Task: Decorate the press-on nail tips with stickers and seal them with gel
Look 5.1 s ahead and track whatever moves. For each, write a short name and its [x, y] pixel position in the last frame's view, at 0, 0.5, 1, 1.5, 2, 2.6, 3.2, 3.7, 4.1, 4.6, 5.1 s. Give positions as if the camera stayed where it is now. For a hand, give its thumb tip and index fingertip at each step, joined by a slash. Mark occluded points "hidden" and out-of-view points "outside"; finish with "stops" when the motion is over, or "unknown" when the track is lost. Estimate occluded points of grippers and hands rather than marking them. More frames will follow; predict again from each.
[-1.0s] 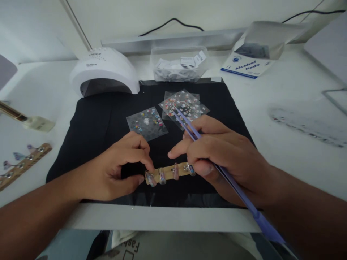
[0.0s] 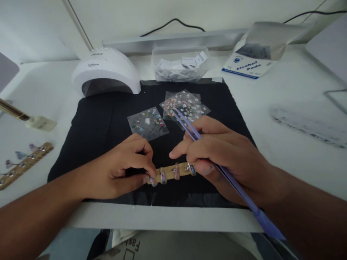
purple tweezers: [227, 174] [226, 175] [227, 178] [227, 176] [235, 181] hidden hidden [314, 150] [327, 154] [313, 141] [328, 131]
clear sheet of colorful stickers: [148, 124] [148, 124] [148, 124] [148, 124] [148, 124] [148, 124] [148, 124] [148, 124] [148, 124] [163, 118] [158, 113]
left hand: [146, 173]/[157, 181] [147, 173]/[155, 176] [146, 168]/[156, 180] [145, 171]/[156, 181] [146, 169]/[158, 182] [128, 145]/[138, 150] [135, 128]/[138, 123] [146, 135]/[142, 107] [144, 134]/[141, 106] [150, 137]/[145, 105] [149, 133]/[149, 106]
right hand: [189, 162]/[191, 168] [190, 163]/[192, 169] [189, 164]/[192, 170] [188, 160]/[191, 170] [193, 167]/[183, 165] unknown

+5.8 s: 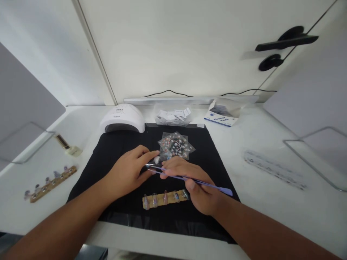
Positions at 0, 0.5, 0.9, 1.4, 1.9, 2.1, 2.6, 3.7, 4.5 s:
purple tweezers: [190, 179] [202, 182] [199, 184] [200, 180] [196, 178] [196, 179] [195, 182] [190, 175] [195, 179]
clear sheet of colorful stickers: [154, 162] [160, 156] [159, 159] [161, 169] [158, 172] [159, 173] [158, 174] [156, 176] [156, 177]
left hand: [150, 168]/[160, 152] [151, 173]/[143, 138] [148, 170]/[147, 153] [149, 175]/[154, 159] [149, 174]/[157, 162] [151, 177]/[160, 165] [151, 177]/[160, 164] [149, 178]/[158, 171] [150, 178]/[155, 166]
right hand: [190, 187]/[165, 174] [206, 192]/[177, 174] [207, 196]/[175, 177] [209, 192]/[176, 176] [209, 189]/[174, 180] [208, 190]/[173, 180] [206, 190]/[173, 180] [195, 179]/[174, 176] [204, 181]/[177, 181]

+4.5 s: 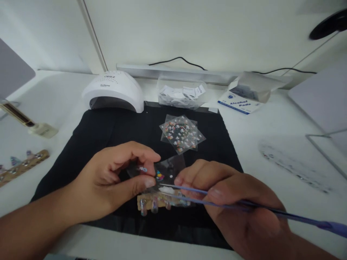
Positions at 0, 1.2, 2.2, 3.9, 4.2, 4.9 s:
purple tweezers: [252, 207] [252, 222] [248, 217] [247, 226] [246, 225] [242, 223]
clear sheet of colorful stickers: [164, 183] [161, 188] [162, 193] [158, 200] [161, 200] [164, 196]
left hand: [152, 179]/[162, 165] [151, 181]/[159, 175] [154, 185]/[160, 186] [150, 188]/[170, 180] [154, 188]/[168, 179] [156, 191]/[166, 189]

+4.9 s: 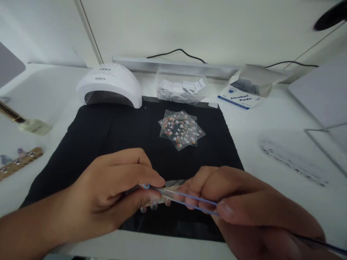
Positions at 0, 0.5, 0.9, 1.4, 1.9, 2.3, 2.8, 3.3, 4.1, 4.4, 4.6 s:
clear sheet of colorful stickers: [164, 194] [162, 195] [163, 196] [163, 197] [163, 197] [163, 197] [163, 198] [163, 199] [160, 209] stops
left hand: [156, 188]/[166, 186] [154, 192]/[166, 195] [158, 193]/[165, 196] [158, 195]/[166, 198] [160, 195]/[167, 198] [158, 195]/[165, 198] [158, 195]/[166, 198] [158, 195]/[168, 188] [157, 200]/[157, 205] stops

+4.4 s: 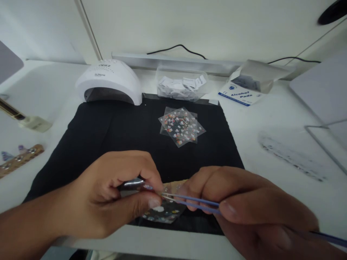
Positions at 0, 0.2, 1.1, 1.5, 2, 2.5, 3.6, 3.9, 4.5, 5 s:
purple tweezers: [252, 218] [252, 219] [248, 222] [244, 229] [245, 236] [250, 220] [252, 191] [252, 185] [266, 189] [250, 186]
clear sheet of colorful stickers: [162, 203] [160, 203] [151, 206] [149, 206] [154, 198] [155, 195] [154, 194] [155, 190] [136, 142] [136, 142]
small yellow and blue sticker: hidden hidden hidden hidden hidden hidden [159, 179] [162, 177] [166, 177] [159, 173]
left hand: [159, 194]/[160, 199] [159, 193]/[160, 200] [155, 174]/[153, 190] [157, 173]/[155, 188] [155, 169]/[154, 184] [154, 169]/[154, 184] [156, 160]/[152, 174] [153, 158]/[148, 172] [135, 127]/[136, 113] [162, 176]/[156, 175]

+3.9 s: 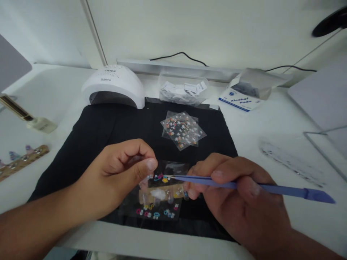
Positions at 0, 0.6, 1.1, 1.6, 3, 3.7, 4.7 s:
purple tweezers: [250, 187] [263, 191] [249, 188] [248, 191] [220, 192] [229, 185] [223, 185]
clear sheet of colorful stickers: [158, 192] [139, 144] stops
small yellow and blue sticker: [165, 179] [170, 179] [163, 175] [160, 178] [147, 198] [152, 188] [150, 190]
left hand: [156, 161]/[151, 173] [138, 130]/[140, 117] [166, 178]/[160, 177] [162, 176]/[154, 184] [135, 199]/[137, 205] [147, 183]/[145, 183] [144, 183]/[141, 193]
right hand: [243, 171]/[218, 180] [253, 174]/[229, 185] [241, 177]/[217, 178] [242, 181]/[212, 180] [202, 189]/[181, 196] [231, 172]/[210, 185] [223, 174]/[199, 180]

